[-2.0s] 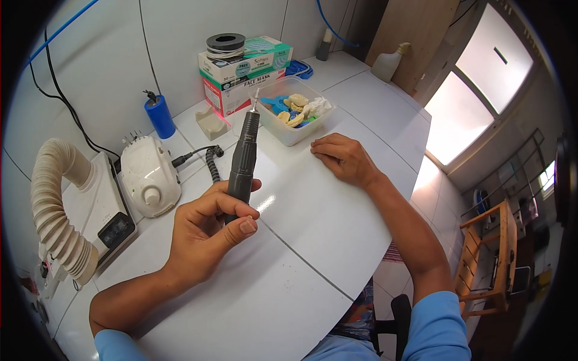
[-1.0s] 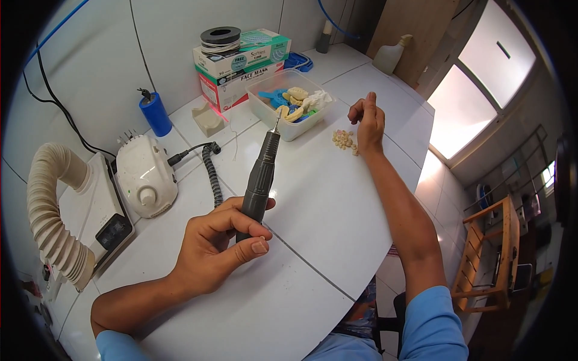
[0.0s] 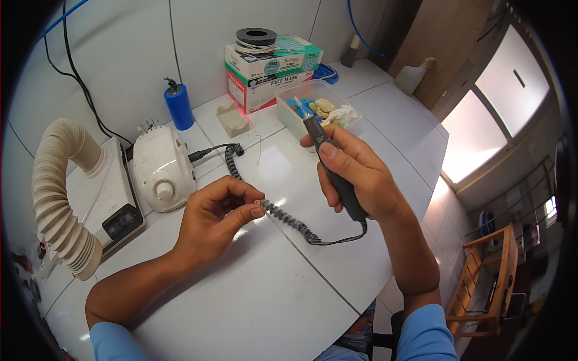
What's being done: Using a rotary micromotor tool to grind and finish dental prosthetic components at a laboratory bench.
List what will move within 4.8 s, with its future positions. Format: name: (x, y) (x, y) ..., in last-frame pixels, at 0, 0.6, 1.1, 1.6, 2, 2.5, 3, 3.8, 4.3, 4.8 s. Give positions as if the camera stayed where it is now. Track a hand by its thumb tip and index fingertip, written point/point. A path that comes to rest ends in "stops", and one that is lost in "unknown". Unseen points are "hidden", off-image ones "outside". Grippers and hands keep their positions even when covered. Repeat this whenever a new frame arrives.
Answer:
dark gray micromotor handpiece: (337, 171) (318, 221) (317, 221) (314, 221) (315, 223) (318, 222) stops
small ivory prosthetic tooth: (258, 202) (258, 206) (260, 213) (262, 214) (263, 218) stops
left hand: (261, 215)/(259, 202) (253, 214)/(255, 204) (256, 222)/(256, 211) (257, 223)/(259, 212) (257, 225)/(260, 216) (261, 224)/(259, 218) stops
right hand: (328, 140)/(305, 153) (317, 227)/(314, 222) (328, 223)/(306, 213) (327, 222)/(301, 213) stops

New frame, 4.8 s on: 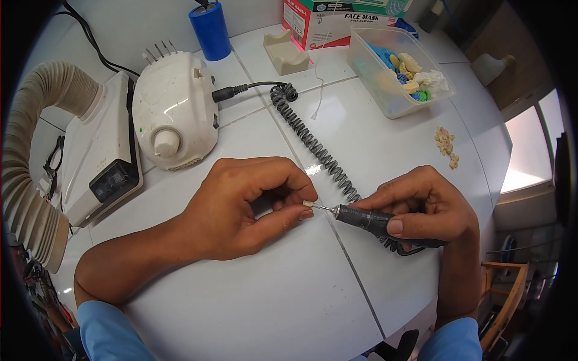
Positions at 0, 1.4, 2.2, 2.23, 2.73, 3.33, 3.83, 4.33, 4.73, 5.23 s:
dark gray micromotor handpiece: (380, 225) (381, 225) (365, 190) (365, 188) (350, 182) (377, 211) (377, 219) stops
small ivory prosthetic tooth: (308, 204) (309, 205) (239, 158) (237, 154) (234, 149) (282, 181) (305, 195) (307, 197) stops
left hand: (302, 211)/(299, 201) (305, 212)/(301, 204) (248, 159)/(246, 152) (241, 155)/(239, 149) (234, 149)/(231, 142) (282, 189)/(281, 178) (301, 204)/(299, 194) (302, 206)/(300, 196) stops
right hand: (389, 230)/(357, 205) (390, 232)/(358, 207) (353, 201)/(342, 201) (346, 199)/(339, 201) (321, 189)/(319, 193) (373, 214)/(340, 196) (383, 222)/(351, 203) (385, 224)/(354, 203) stops

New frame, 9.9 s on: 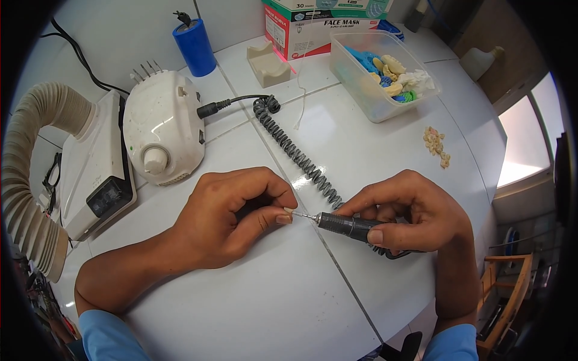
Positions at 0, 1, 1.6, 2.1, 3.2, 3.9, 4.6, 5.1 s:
right hand: (373, 239)/(341, 215) (370, 239)/(338, 215) (369, 239)/(338, 214) (371, 238)/(342, 215) (380, 232)/(347, 205) (379, 231)/(347, 203) (375, 238)/(342, 208) (374, 239)/(340, 211)

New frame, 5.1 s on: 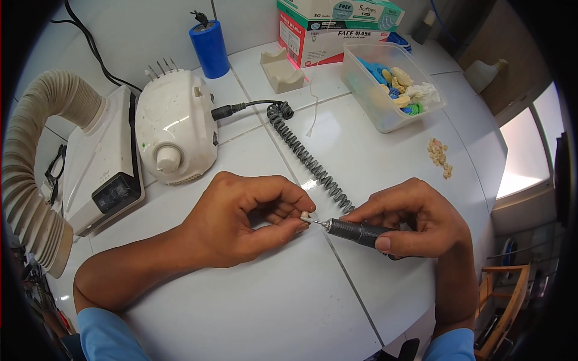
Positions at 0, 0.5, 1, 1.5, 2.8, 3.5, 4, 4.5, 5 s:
dark gray micromotor handpiece: (371, 236) (372, 234) (373, 234) (373, 235) (379, 234) (409, 186) (437, 194) (430, 180) (404, 182)
small ivory prosthetic tooth: (305, 215) (306, 216) (303, 211) (304, 214) (306, 215) (318, 218) stops
crumpled white tissue: (423, 94) (423, 94) (423, 94) (423, 94) (423, 94) (423, 94) (420, 70) (415, 45) (337, 153)
left hand: (297, 223)/(304, 210) (292, 221)/(300, 213) (293, 220)/(298, 208) (299, 223)/(298, 211) (298, 227)/(299, 216) (312, 169)/(326, 148) (405, 97)/(399, 81) (398, 44)/(386, 41) (314, 152)/(332, 133)
right hand: (380, 244)/(348, 217) (383, 245)/(351, 217) (385, 245)/(351, 217) (384, 245)/(350, 216) (386, 243)/(355, 214) (419, 164)/(377, 168) (447, 183)/(403, 186) (449, 142)/(393, 149) (399, 183)/(387, 172)

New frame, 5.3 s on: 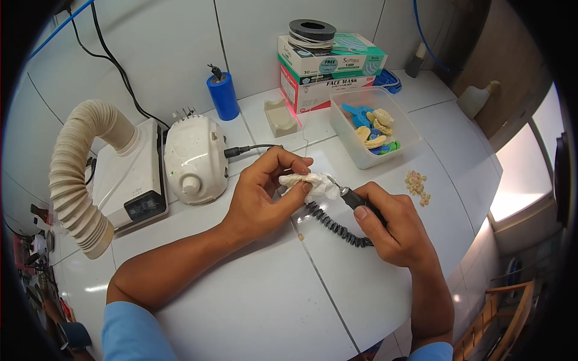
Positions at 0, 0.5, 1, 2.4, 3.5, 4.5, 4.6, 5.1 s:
crumpled white tissue: (313, 186) (312, 194) (307, 195) stops
left hand: (307, 188)/(305, 173) (310, 189)/(307, 163) (311, 195)/(315, 180) stops
right hand: (357, 211)/(357, 209) (355, 215)/(358, 214) (356, 214)/(356, 217) (347, 222)/(353, 209) (355, 209)/(352, 207) (348, 217)/(347, 208) stops

